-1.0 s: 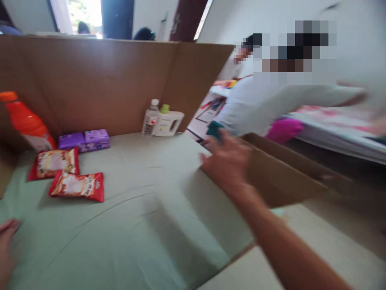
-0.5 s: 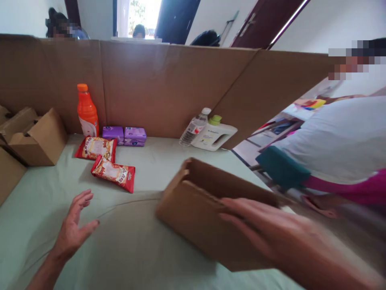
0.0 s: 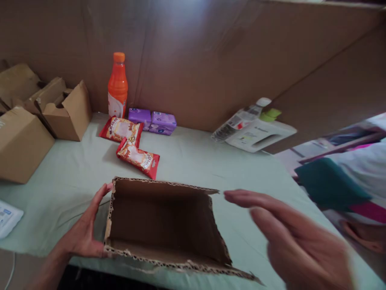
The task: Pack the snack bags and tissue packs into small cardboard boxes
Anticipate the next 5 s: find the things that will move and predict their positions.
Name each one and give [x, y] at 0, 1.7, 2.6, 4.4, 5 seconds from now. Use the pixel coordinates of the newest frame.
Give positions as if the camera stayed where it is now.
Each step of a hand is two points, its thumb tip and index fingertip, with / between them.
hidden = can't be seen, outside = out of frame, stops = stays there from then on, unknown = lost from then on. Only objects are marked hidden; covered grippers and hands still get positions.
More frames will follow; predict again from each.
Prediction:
small cardboard box with taped flaps: [166, 226] [139, 222] [145, 204] [145, 208] [139, 212]
red-edged snack bag: [122, 130] hidden [157, 187] [132, 205] [132, 205]
red-edged snack bag: [138, 158] [138, 158] [138, 158] [235, 74] [125, 218]
left hand: [113, 253]/[104, 185] [100, 260]/[104, 207] [109, 235]/[111, 229] [93, 248]/[105, 244] [95, 244]/[106, 244]

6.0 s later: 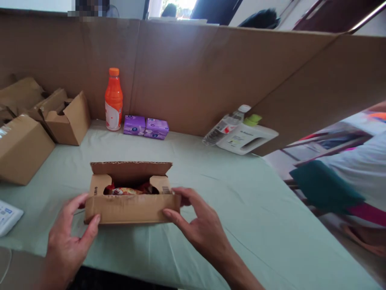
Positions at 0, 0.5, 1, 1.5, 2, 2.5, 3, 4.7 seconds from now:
small cardboard box with taped flaps: [131, 197] [134, 201] [133, 200] [57, 171] [39, 157] [33, 156] stops
red-edged snack bag: [128, 191] [128, 191] [128, 191] [128, 191] [128, 191] [128, 191] [128, 191] [103, 102]
left hand: [92, 215]/[86, 194] [102, 199]/[109, 189] [108, 232]/[106, 197] [52, 189]/[37, 180] [43, 173]/[12, 164] [56, 196]/[39, 184] [70, 200]/[69, 186] [65, 188]/[60, 180]
right hand: [165, 207]/[169, 191] [163, 205]/[175, 173] [161, 221]/[159, 186] [86, 162]/[92, 146] [65, 175]/[67, 165] [82, 186]/[77, 185] [80, 191]/[77, 192] [110, 100]/[112, 108]

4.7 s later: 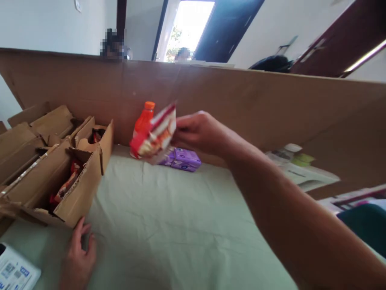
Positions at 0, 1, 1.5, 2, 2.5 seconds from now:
red-edged snack bag: [66, 184] [55, 187] [159, 181] [157, 174] [157, 174]
red-edged snack bag: [156, 135] [184, 173] stops
left hand: [91, 231]/[83, 217] [91, 235]/[86, 220] [91, 232]/[84, 218] [91, 236]/[86, 222] [92, 239]/[90, 227]
right hand: [165, 134]/[165, 143] [64, 167]/[60, 173] [163, 162]/[162, 167] [132, 135]/[129, 137] [91, 147]/[92, 143]

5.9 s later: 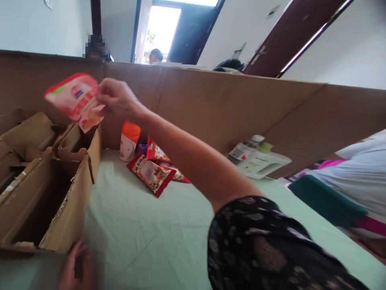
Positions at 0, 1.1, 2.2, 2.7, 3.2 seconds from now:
pink snack bag: [75, 99] [157, 194] [157, 194] hidden hidden
red rice cracker bag: hidden hidden [40, 128] [168, 187] [177, 210]
left hand: [84, 254]/[79, 242] [87, 267]/[86, 249] [85, 263]/[87, 248] [84, 254]/[82, 242] outside
right hand: [95, 101]/[100, 101] [90, 143]/[88, 144] [58, 111]/[59, 114] [173, 154]/[178, 159] [167, 181]/[163, 178]

